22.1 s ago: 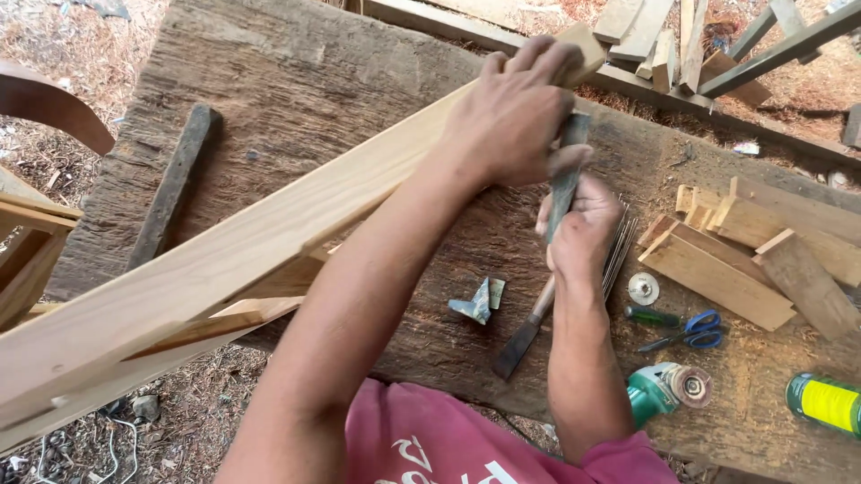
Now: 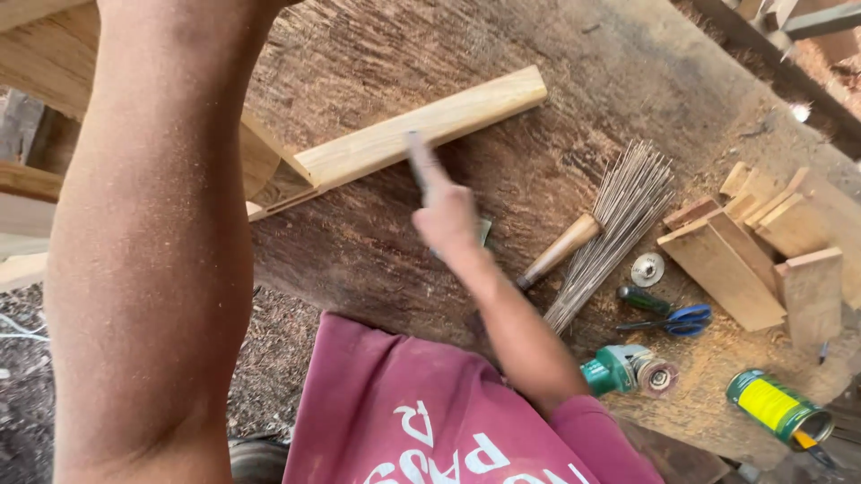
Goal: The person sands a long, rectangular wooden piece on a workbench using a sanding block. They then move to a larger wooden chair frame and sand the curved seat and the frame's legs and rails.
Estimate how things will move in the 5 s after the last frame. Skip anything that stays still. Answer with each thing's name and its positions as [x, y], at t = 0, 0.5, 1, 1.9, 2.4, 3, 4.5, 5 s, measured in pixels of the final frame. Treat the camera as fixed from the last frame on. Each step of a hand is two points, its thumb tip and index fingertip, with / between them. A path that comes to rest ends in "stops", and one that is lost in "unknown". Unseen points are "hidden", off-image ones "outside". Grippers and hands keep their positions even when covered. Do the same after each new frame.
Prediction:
light wooden chair back frame: hidden hidden [64, 395] [114, 310] [132, 290] [129, 257] hidden hidden
flat metal scraper blade: [417, 164] [547, 199] stops
folded blue-gray sandpaper: [483, 233] [483, 233] [460, 256] hidden hidden hidden [511, 125] [569, 105]
right hand: [433, 211]/[414, 131] [501, 295]/[472, 268] [481, 271]/[459, 234] [404, 222]/[410, 206] [408, 249]/[469, 177] [350, 238]/[350, 220] [448, 115]/[508, 101] [493, 109]/[569, 81]

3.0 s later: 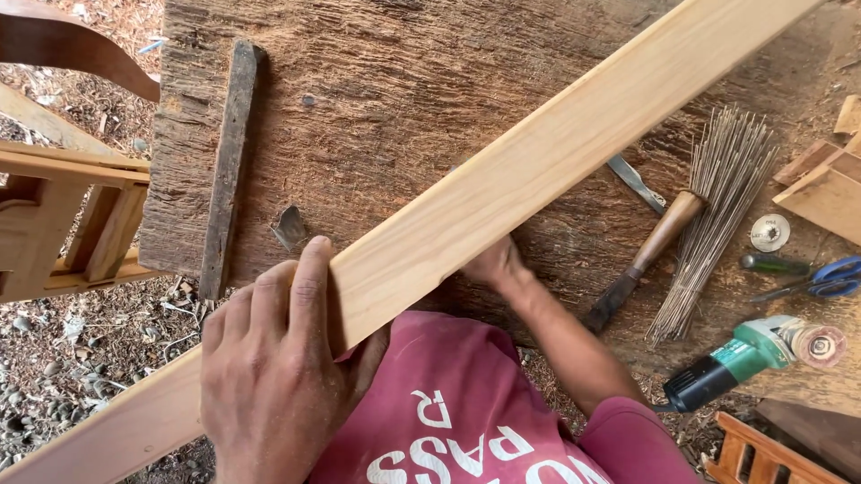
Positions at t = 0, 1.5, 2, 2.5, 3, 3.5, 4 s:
light wooden chair back frame: [363, 289] hidden hidden [331, 188] [297, 213] [204, 369] [299, 386]
folded blue-gray sandpaper: hidden [586, 125] [642, 90] [649, 90] [507, 204] [472, 233] [509, 252]
right hand: [456, 260]/[454, 244] [525, 132]/[577, 104] [569, 115]/[632, 70] [585, 113]/[639, 70] [521, 238]/[515, 181] [496, 260]/[489, 195] [528, 258]/[539, 229]

